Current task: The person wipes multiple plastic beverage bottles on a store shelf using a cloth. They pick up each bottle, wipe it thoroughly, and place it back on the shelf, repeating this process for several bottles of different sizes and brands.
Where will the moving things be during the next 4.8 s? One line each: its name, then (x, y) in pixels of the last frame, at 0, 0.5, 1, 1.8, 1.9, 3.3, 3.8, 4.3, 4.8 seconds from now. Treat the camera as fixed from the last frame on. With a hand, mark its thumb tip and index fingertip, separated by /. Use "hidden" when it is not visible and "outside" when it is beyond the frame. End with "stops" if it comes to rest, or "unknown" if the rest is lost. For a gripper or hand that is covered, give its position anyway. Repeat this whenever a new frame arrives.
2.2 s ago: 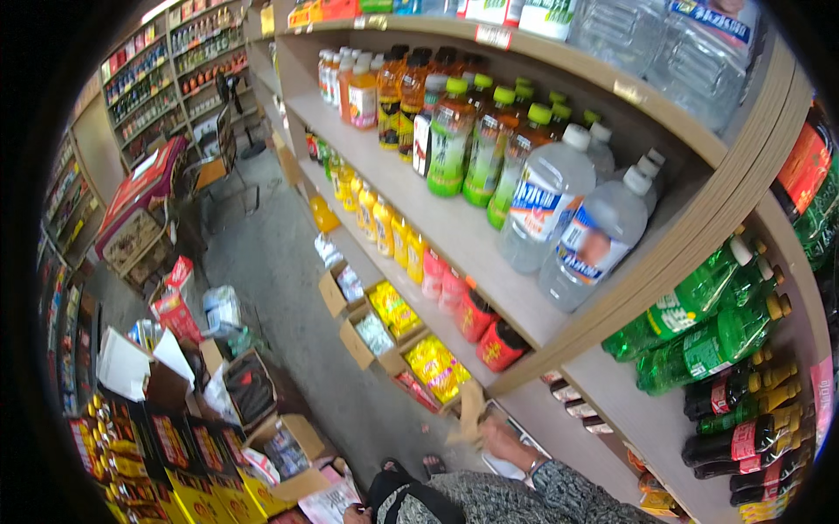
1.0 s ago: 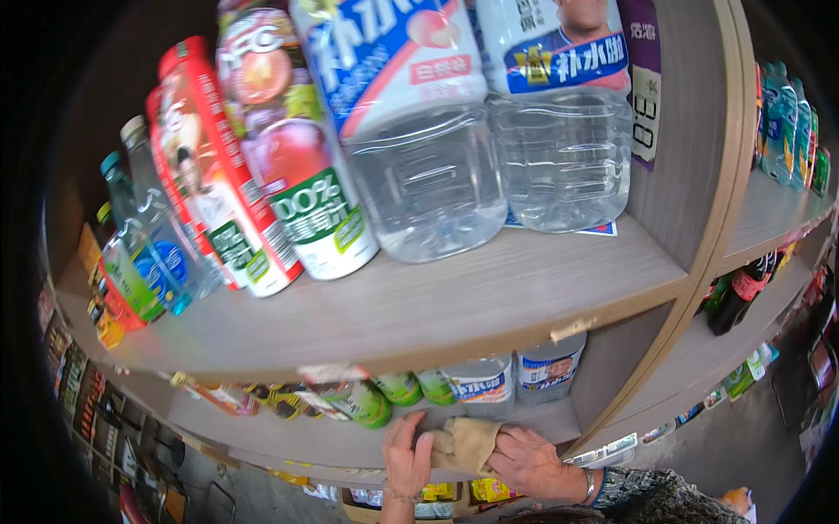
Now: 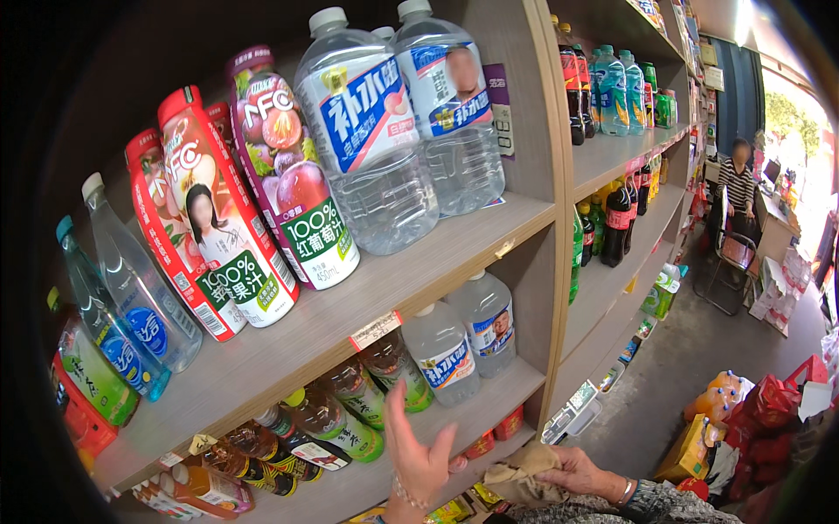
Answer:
tan cloth: (524, 477) (574, 444) (539, 366) (460, 381) (461, 379) (548, 471) (569, 473) (560, 432) (546, 378)
clear bottle with blue and pink label: (442, 354) (446, 348) (461, 360) (432, 419) (433, 412) (491, 498) (385, 410) stops
left hand: (449, 421)/(401, 386) (451, 343)/(391, 286) (480, 384)/(451, 338) (474, 443)/(404, 404) (475, 431)/(408, 392) outside/(403, 466) (390, 411)/(330, 382) (503, 352)/(445, 324) (488, 324)/(443, 306)
right hand: (533, 478)/(523, 461) (590, 453)/(584, 434) (552, 407)/(548, 375) (461, 392)/(456, 372) (468, 393)/(464, 373) (549, 507)/(507, 518) (571, 480)/(537, 491) (564, 439)/(540, 439) (587, 439)/(570, 433)

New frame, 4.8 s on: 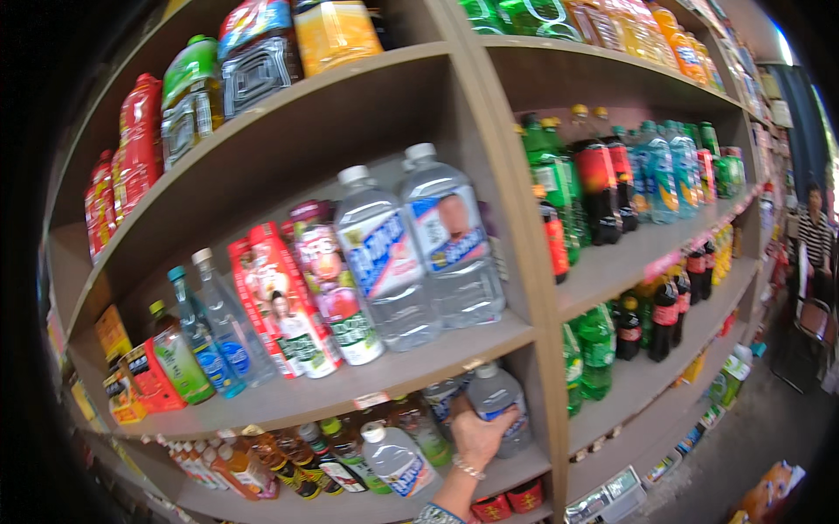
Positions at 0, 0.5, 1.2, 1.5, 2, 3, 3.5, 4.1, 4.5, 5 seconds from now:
tan cloth: (528, 470) (519, 413) (522, 486) (567, 515) outside (503, 487) (531, 481) (521, 505) outside outside
clear bottle with portrait label: (499, 407) (492, 432) (477, 473) (472, 498) (461, 465) (470, 450) (476, 483) (346, 510) (318, 485) (318, 484)
left hand: (515, 413)/(480, 392) (517, 477)/(474, 436) (499, 488)/(442, 452) (480, 511)/(422, 472) (484, 481)/(422, 446) (497, 463)/(440, 435) (504, 498)/(443, 461) outside/(309, 496) (324, 491)/(291, 465) (326, 505)/(273, 485)
right hand: outside/(577, 521) (500, 468)/(505, 426) (509, 497)/(515, 469) (525, 500)/(528, 478) outside/(505, 518) (511, 468)/(505, 448) (513, 507)/(520, 479) outside/(532, 519) outside outside

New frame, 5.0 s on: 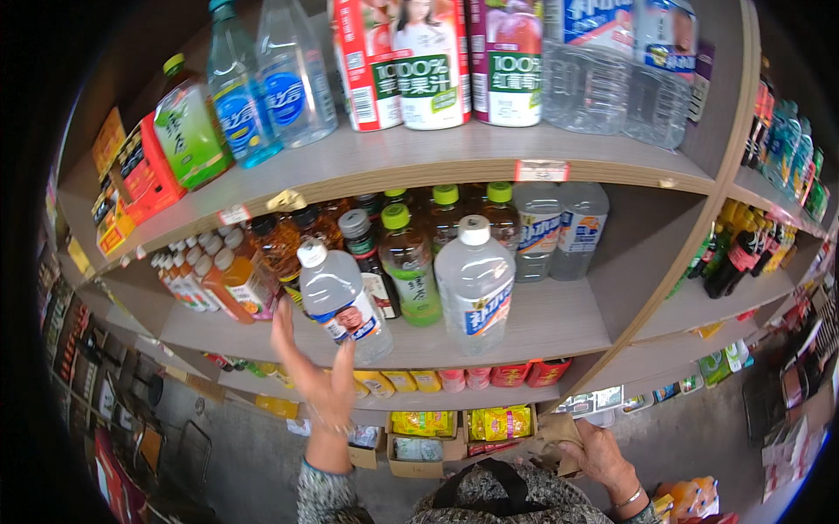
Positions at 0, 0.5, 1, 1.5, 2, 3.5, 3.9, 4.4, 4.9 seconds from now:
tan cloth: (553, 441) (575, 439) (588, 464) (675, 372) (609, 313) (567, 330) (580, 301) (594, 366) (603, 378)
clear bottle with blue and orange label: (579, 229) (579, 229) (577, 231) (606, 287) (593, 276) (557, 250) (565, 251) (571, 254) (375, 417)
left hand: (350, 338)/(284, 305) (594, 248)/(571, 195) (594, 201)/(581, 178) (622, 294)/(613, 264) (605, 296)/(595, 238) (544, 320)/(528, 279) (545, 302)/(521, 270) (584, 287)/(547, 257) (433, 436)/(392, 389)
right hand: (558, 447)/(572, 421) (584, 474)/(586, 432) (599, 476)/(600, 455) (702, 373)/(708, 339) (626, 235)/(584, 234) (557, 350)/(566, 323) (579, 306)/(596, 272) (617, 376)/(612, 363) (630, 390)/(624, 383)

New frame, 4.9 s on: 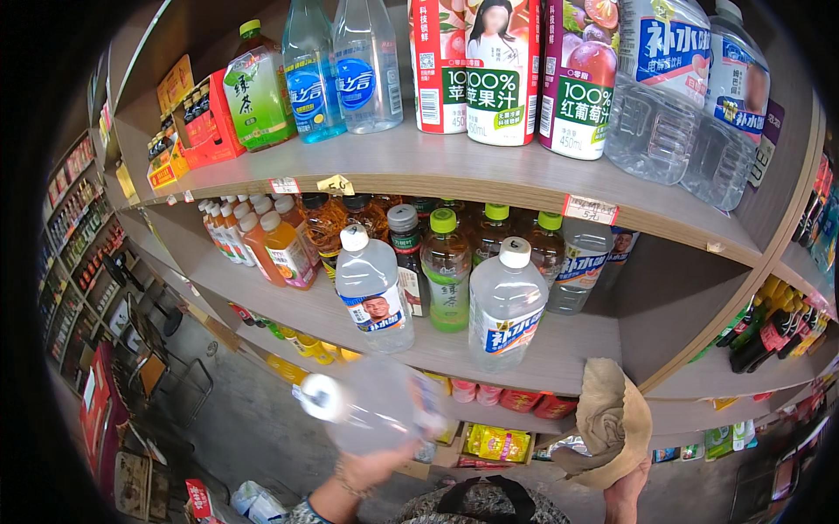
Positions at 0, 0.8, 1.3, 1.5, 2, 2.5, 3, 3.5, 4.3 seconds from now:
tan cloth: (607, 426) (590, 453) (592, 475) (601, 489) (626, 466) (590, 321) (562, 347) (603, 344) (628, 333)
clear bottle with blue and orange label: (374, 406) (304, 268) stops
clear bottle with blue and orange label: (579, 265) (579, 265) (572, 271) (570, 273) (619, 327) (602, 327) (587, 327) (592, 298) (623, 289)
left hand: (426, 439)/(400, 384) (297, 318)/(256, 295) (610, 247)/(596, 201) (588, 212)/(576, 195) (614, 323)/(596, 268) (524, 311)/(530, 269) (577, 297)/(567, 258) (602, 260)/(597, 235) (645, 285)/(614, 270)
right hand: (630, 444)/(626, 435) (609, 467)/(607, 458) (611, 478)/(613, 461) (614, 493)/(619, 476) (643, 461)/(644, 438) (595, 311)/(605, 294) (564, 305)/(559, 292) (609, 352)/(619, 327) (649, 338)/(645, 299)

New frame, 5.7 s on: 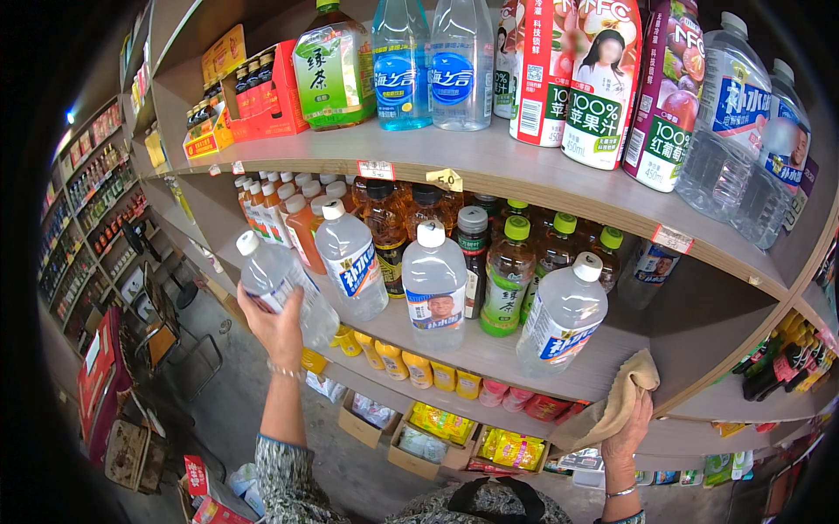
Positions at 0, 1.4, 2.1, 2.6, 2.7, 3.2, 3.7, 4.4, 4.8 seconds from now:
tan cloth: (612, 406) (581, 519) (619, 484) (636, 342) (627, 343) (628, 341) (605, 417) (632, 385) (603, 345)
clear bottle with blue and orange label: (288, 288) (306, 236) stops
clear bottle with portrait label: (650, 272) (643, 272) (640, 281) hidden hidden hidden (644, 326) (573, 440) (499, 417)
left hand: (298, 291)/(249, 273) (647, 260)/(630, 230) (646, 301)/(616, 259) (635, 382)/(623, 326) (634, 383)/(623, 326) (646, 389)/(641, 331) (632, 353)/(620, 299) (551, 454)/(547, 398) (456, 377)/(484, 379)
right hand: (609, 406)/(634, 380) (591, 523)/(597, 511) (633, 487)/(638, 469) (642, 357)/(659, 349) (643, 344)/(655, 339) (623, 372)/(641, 322) (623, 417)/(626, 396) (630, 369)/(649, 350) (598, 354)/(612, 334)

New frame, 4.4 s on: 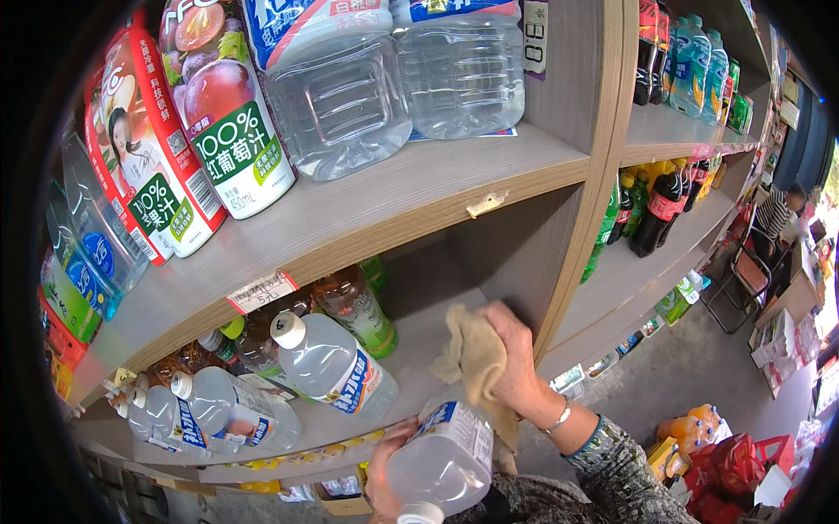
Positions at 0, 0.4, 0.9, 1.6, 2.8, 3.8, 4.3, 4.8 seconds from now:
tan cloth: (476, 363) (440, 323) (442, 333) (491, 436) (577, 487) (562, 471) (560, 476) (572, 482)
clear bottle with blue and pink label: (334, 367) (334, 367) (334, 367) (334, 367) (334, 367) (336, 356) (417, 313) (433, 238)
clear bottle with portrait label: (443, 462) (372, 472) (382, 473) (405, 451) (427, 225) (431, 226) (431, 226) hidden
left hand: (447, 473)/(398, 431) (317, 459)/(346, 439) (325, 455)/(361, 438) (432, 454)/(360, 413) (433, 253)/(411, 251) (367, 395)/(315, 372) (437, 366)/(400, 332) (446, 289)/(410, 263)
right hand: (463, 348)/(468, 318) (441, 335)/(442, 307) (400, 279)/(407, 248) (501, 455)/(482, 453) (597, 478)/(584, 483) (575, 462)/(565, 466) (575, 464)/(565, 467) (583, 474)/(575, 476)

